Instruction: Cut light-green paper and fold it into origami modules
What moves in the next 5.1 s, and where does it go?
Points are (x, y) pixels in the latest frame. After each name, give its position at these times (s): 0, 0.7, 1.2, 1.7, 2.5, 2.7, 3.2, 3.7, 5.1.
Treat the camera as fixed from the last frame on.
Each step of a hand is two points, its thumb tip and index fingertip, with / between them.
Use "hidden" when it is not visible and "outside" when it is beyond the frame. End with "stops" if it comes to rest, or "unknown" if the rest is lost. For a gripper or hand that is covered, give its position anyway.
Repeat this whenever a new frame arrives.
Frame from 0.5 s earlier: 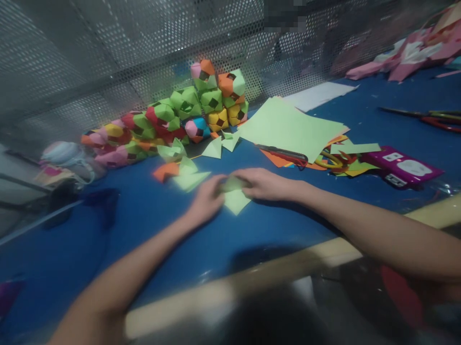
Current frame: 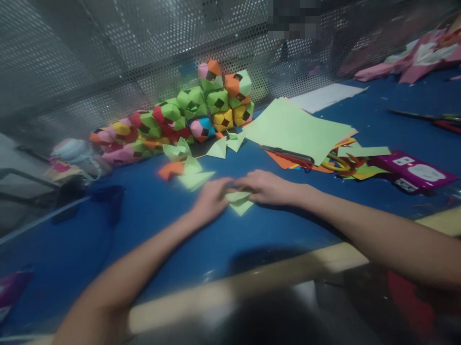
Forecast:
light-green paper square: (240, 200) (241, 200) (240, 197) (240, 197) (237, 197) (237, 196) (236, 192) (235, 190) (234, 195)
left hand: (224, 197)/(234, 183) (224, 198)/(234, 184) (223, 196)/(230, 183) (222, 194)/(228, 182) (218, 191)/(224, 180) (218, 191)/(224, 181) (215, 191)/(221, 179) (218, 191)/(221, 178) (228, 192)/(229, 181)
right hand: (251, 194)/(233, 188) (258, 191)/(252, 194) (262, 188)/(260, 194) (246, 188)/(235, 185) (243, 187)/(231, 186) (243, 187)/(231, 186) (250, 185)/(239, 180) (252, 182)/(240, 177) (246, 180)/(238, 175)

